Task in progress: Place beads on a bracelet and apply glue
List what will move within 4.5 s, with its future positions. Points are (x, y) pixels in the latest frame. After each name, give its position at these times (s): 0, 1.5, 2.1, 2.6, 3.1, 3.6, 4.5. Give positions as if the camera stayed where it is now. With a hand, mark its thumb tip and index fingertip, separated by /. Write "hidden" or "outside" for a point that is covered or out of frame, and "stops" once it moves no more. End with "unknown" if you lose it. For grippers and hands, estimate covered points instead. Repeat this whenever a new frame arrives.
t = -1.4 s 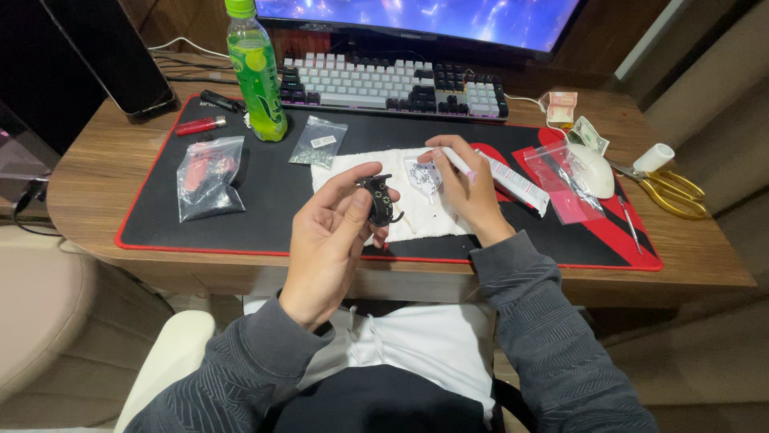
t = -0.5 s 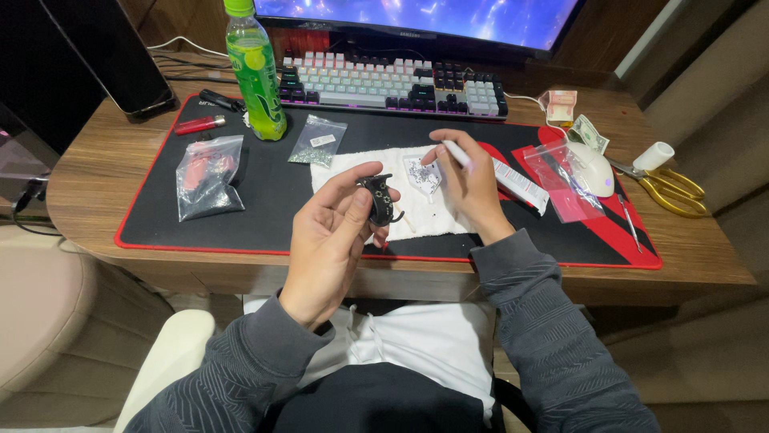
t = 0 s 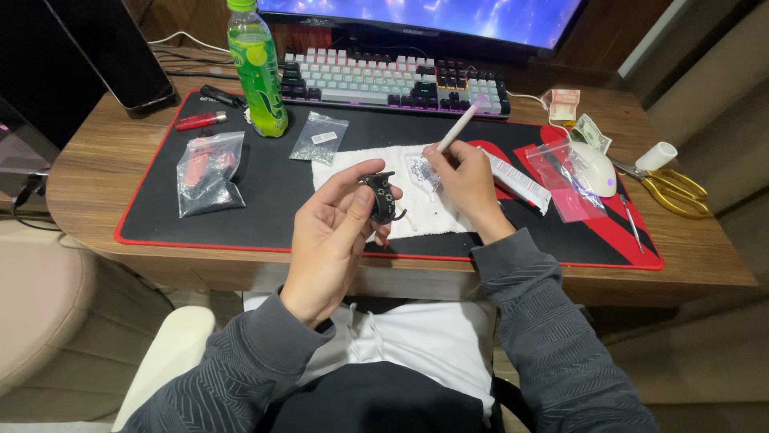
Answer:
black claw clip with rhinestone flowers: (382, 198) (387, 199) (426, 243) (432, 251) (429, 250) (429, 248) (417, 230)
white rhinestone picker pen: (455, 130) (495, 99) (635, 182) (632, 206) (627, 206) (626, 197) (521, 142)
left hand: (369, 192)/(382, 165) (375, 197)/(385, 163) (415, 260)/(432, 195) (417, 265)/(437, 201) (413, 262)/(436, 199) (413, 260)/(435, 199) (405, 239)/(420, 184)
right hand: (427, 149)/(425, 154) (453, 118)/(445, 124) (518, 217)/(484, 216) (505, 238)/(481, 241) (498, 242)/(477, 243) (499, 234)/(473, 242) (504, 153)/(474, 177)

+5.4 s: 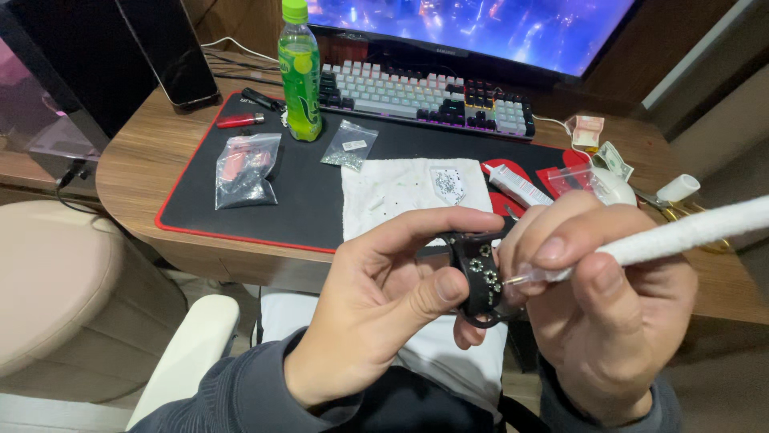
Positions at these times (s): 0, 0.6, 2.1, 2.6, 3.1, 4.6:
white rhinestone picker pen: (661, 241) (654, 266) (653, 267) (655, 258) (656, 277) (651, 274)
right hand: (597, 263)/(548, 260) (577, 279)/(541, 271) (569, 278)/(539, 266) (571, 269)/(537, 261) (550, 277)/(524, 269) (546, 275)/(520, 269)

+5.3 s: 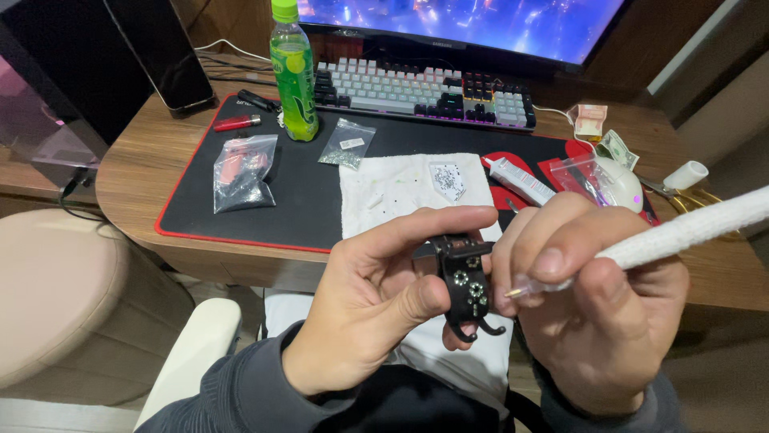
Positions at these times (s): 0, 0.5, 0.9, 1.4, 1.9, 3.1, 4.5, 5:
black claw clip with rhinestone flowers: (466, 286) (466, 287) (467, 288) (465, 283) (423, 225) (405, 209) (410, 211) (412, 212)
white rhinestone picker pen: (667, 239) (658, 239) (657, 236) (650, 223) (574, 117) (487, 148) (484, 142) (481, 143)
left hand: (446, 289)/(485, 213) (444, 295)/(477, 228) (445, 297)/(479, 231) (448, 292)/(480, 228) (404, 230)/(435, 172) (385, 196)/(416, 157) (391, 198)/(420, 163) (394, 198)/(423, 164)
right hand: (599, 269)/(549, 273) (598, 279)/(551, 289) (598, 276)/(551, 293) (587, 267)/(546, 281) (514, 124)/(518, 128) (455, 163)/(456, 169) (452, 157)/(452, 160) (452, 157)/(453, 162)

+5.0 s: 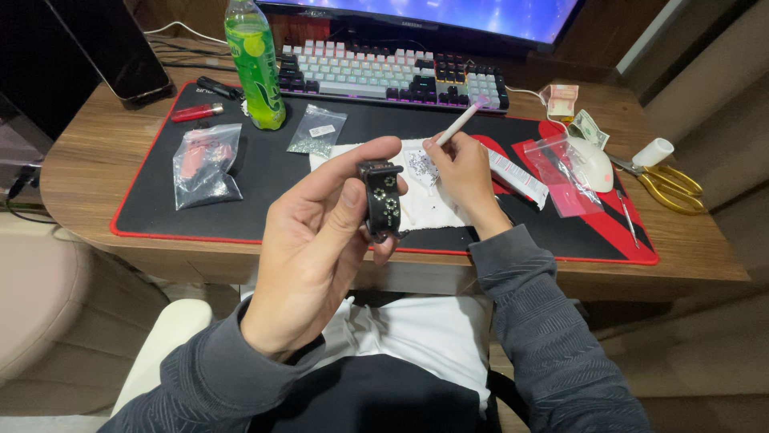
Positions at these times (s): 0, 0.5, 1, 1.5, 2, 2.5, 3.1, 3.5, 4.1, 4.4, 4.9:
black claw clip with rhinestone flowers: (382, 200) (383, 196) (420, 229) (419, 231) (418, 230) (419, 230) (417, 229) (418, 228) (416, 228) (413, 226) (395, 213)
white rhinestone picker pen: (455, 126) (491, 101) (600, 177) (606, 187) (597, 187) (597, 188) (595, 187) (599, 186) (608, 168) (635, 128) (556, 85)
left hand: (361, 186)/(392, 149) (360, 181)/(385, 140) (397, 225)/(424, 179) (396, 224)/(420, 183) (397, 223)/(421, 181) (398, 225)/(420, 183) (398, 223)/(422, 181) (395, 221)/(420, 181) (393, 224)/(420, 175) (388, 223)/(421, 169) (374, 207)/(402, 158)
right hand: (427, 142)/(428, 147) (448, 110)/(452, 112) (501, 203)/(487, 202) (494, 210)/(487, 213) (485, 209)/(477, 216) (485, 211)/(476, 213) (480, 210)/(475, 213) (479, 210)/(473, 213) (511, 193)/(497, 197) (591, 127)/(559, 143) (498, 91)/(504, 94)

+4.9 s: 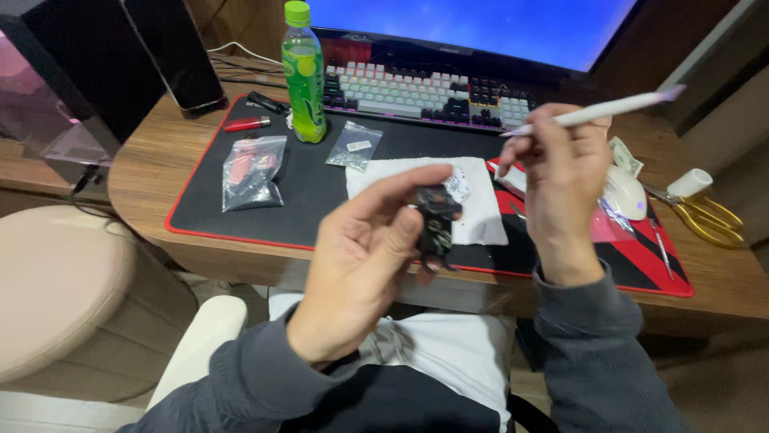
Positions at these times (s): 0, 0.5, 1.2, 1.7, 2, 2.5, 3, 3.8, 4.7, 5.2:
black claw clip with rhinestone flowers: (436, 225) (403, 203) (412, 209) (417, 213) (416, 212) (418, 213) (421, 215) (422, 209) (453, 222) (455, 225)
white rhinestone picker pen: (592, 113) (506, 148) (500, 148) (498, 149) (494, 151) (485, 156) (485, 155) (526, 127) (628, 176) (629, 203)
left hand: (419, 217)/(444, 174) (382, 183)/(411, 153) (391, 188)/(419, 160) (399, 193)/(426, 165) (397, 192)/(424, 164) (399, 193)/(426, 164) (403, 195)/(428, 166) (403, 197)/(422, 163) (441, 231)/(446, 178) (442, 231)/(446, 177)
right hand: (535, 117)/(540, 119) (472, 158)/(472, 165) (469, 164)/(468, 169) (467, 165)/(468, 172) (461, 166)/(462, 171) (454, 171)/(454, 173) (453, 171)/(455, 175) (493, 133)/(490, 141) (548, 199)/(534, 209) (521, 218)/(516, 220)

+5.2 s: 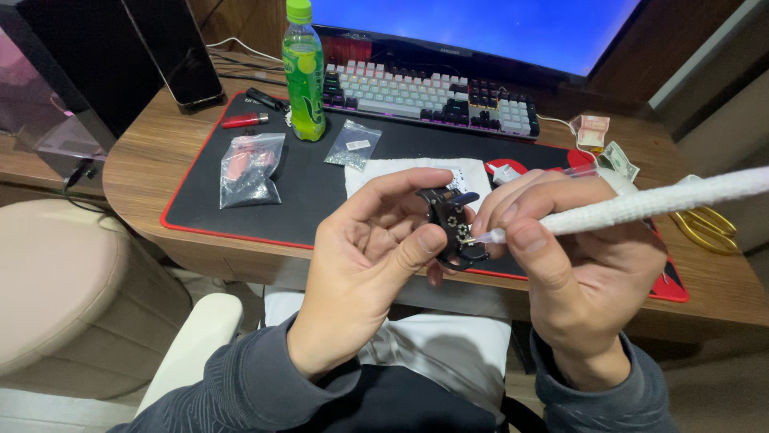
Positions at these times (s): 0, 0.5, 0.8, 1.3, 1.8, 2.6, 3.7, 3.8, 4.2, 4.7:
black claw clip with rhinestone flowers: (453, 227) (455, 230) (455, 230) (453, 228) (453, 228) (446, 223) (435, 218) (434, 221) (437, 224) (443, 226)
white rhinestone picker pen: (627, 208) (627, 212) (626, 213) (623, 212) (636, 191) (633, 179) (609, 145) (610, 148) (613, 153) (616, 161)
left hand: (440, 233)/(445, 178) (443, 235)/(446, 180) (441, 235)/(446, 180) (440, 235)/(446, 180) (436, 230)/(457, 178) (424, 217)/(438, 149) (418, 201)/(447, 177) (418, 203)/(449, 179) (423, 203)/(451, 182) (427, 210)/(452, 183)
right hand: (520, 221)/(515, 223) (515, 225)/(514, 227) (512, 226)/(513, 226) (511, 223)/(513, 225) (552, 208)/(537, 211) (557, 191)/(543, 199) (544, 151)/(527, 159) (545, 156)/(525, 164) (545, 164)/(526, 173) (547, 170)/(528, 181)

